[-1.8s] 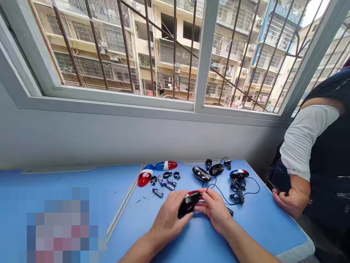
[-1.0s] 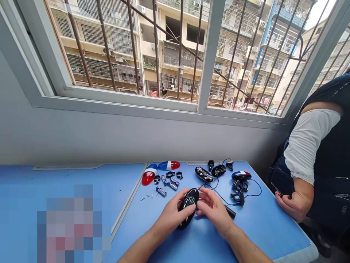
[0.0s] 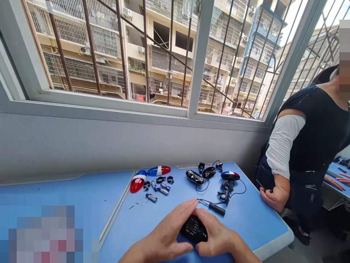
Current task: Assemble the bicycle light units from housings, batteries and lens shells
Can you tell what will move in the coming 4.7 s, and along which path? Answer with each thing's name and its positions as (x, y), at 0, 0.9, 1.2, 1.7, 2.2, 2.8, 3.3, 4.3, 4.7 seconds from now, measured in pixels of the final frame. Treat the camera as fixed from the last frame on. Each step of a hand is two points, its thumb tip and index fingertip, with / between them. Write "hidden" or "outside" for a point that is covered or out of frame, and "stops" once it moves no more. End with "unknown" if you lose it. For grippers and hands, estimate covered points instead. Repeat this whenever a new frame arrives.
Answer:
black oval light housing: (194, 229) (197, 233) (194, 225) (187, 215) (186, 212) (187, 212) (187, 215) (185, 213) (185, 212)
black-handled screwdriver: (215, 208) (215, 208) (215, 208) (215, 208) (224, 216) (233, 164) (222, 156) (206, 162) (204, 163)
black wired switch with clamp: (224, 196) (221, 198) (218, 190) (210, 189) (210, 190) (210, 190) (210, 190) hidden hidden
left hand: (189, 248)/(199, 206) (195, 249)/(196, 225) (188, 237)/(194, 216) (181, 224)/(188, 208) (180, 222)/(185, 206) (182, 220)/(182, 209) (184, 226)/(188, 208) (184, 222)/(187, 204) (184, 221)/(187, 206)
right hand: (201, 249)/(186, 213) (224, 205)/(219, 191) (218, 197)/(216, 185) (214, 194)/(212, 181) (220, 220)/(216, 218) (221, 162)/(219, 160) (215, 175)/(215, 168) (201, 186)/(201, 179) (203, 185)/(202, 177)

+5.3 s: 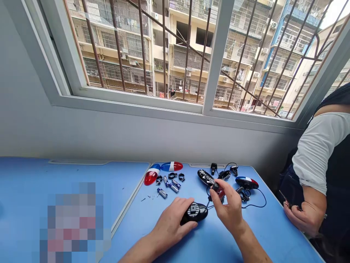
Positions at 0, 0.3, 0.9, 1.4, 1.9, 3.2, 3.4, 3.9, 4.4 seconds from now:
right hand: (213, 191)/(213, 181) (214, 190)/(212, 179) (212, 190)/(210, 182) (214, 188)/(213, 178) (210, 191)/(209, 181) (209, 191)/(209, 181) (210, 192)/(210, 178) (207, 194)/(207, 181) (210, 192)/(210, 177)

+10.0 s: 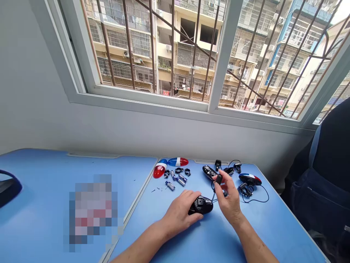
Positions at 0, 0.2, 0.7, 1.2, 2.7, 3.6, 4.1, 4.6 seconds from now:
black oval light housing: (200, 206) (200, 206) (198, 201) (197, 198) (198, 201) (197, 198) stops
black-handled screwdriver: (218, 181) (222, 179) (244, 176) (234, 178) (232, 207) hidden hidden hidden
left hand: (199, 216)/(202, 200) (198, 216)/(203, 199) (197, 209)/(201, 193) (196, 203)/(198, 189) (197, 207)/(200, 193) (194, 205)/(199, 190) (186, 194)/(199, 190) (196, 199)/(200, 189)
right hand: (217, 184)/(218, 171) (220, 182)/(222, 170) (245, 166)/(246, 164) (233, 177)/(231, 172) (232, 207)/(227, 205) (209, 193)/(204, 191) (206, 193)/(204, 194) (207, 188)/(205, 194)

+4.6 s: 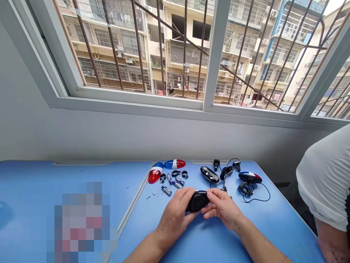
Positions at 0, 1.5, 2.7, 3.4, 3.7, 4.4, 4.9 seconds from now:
left hand: (194, 204)/(198, 193) (194, 204)/(199, 189) (196, 201)/(199, 188) (194, 189)/(199, 195) (194, 189)/(200, 199) (197, 217)/(206, 195) (200, 206)/(197, 195)
right hand: (206, 191)/(204, 197) (204, 193)/(202, 194) (206, 192)/(207, 197) (203, 212)/(201, 184) (200, 216)/(196, 194) (201, 217)/(196, 195) (201, 208)/(199, 189)

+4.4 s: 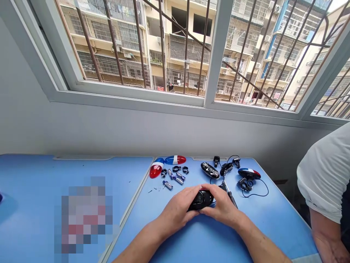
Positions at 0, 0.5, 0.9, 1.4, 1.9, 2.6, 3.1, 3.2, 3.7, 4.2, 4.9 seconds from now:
black oval light housing: (200, 200) (195, 191) (194, 187) (196, 192) (200, 193) (197, 198) (197, 200) (198, 200) (198, 199) (198, 199) (198, 195)
red, white and blue lens shell: hidden (203, 189) (202, 189) (201, 194) (207, 189) (198, 192) (196, 193) (196, 193) (196, 192) (194, 190) (154, 170)
left hand: (197, 211)/(206, 189) (201, 200)/(198, 190) (201, 193)/(196, 188) (198, 188)/(198, 189) (200, 194)/(201, 188) (190, 199)/(191, 179) (191, 203)/(196, 187) (192, 203)/(196, 187) (194, 202)/(197, 187) (194, 199)/(196, 184) (160, 173)/(154, 170)
right hand: (201, 210)/(197, 190) (202, 202)/(199, 183) (197, 204)/(195, 185) (197, 199)/(194, 186) (201, 190)/(198, 182) (201, 202)/(196, 187) (200, 207)/(198, 179) (201, 206)/(199, 181) (200, 207)/(200, 180) (202, 206)/(199, 183) (203, 205)/(199, 188)

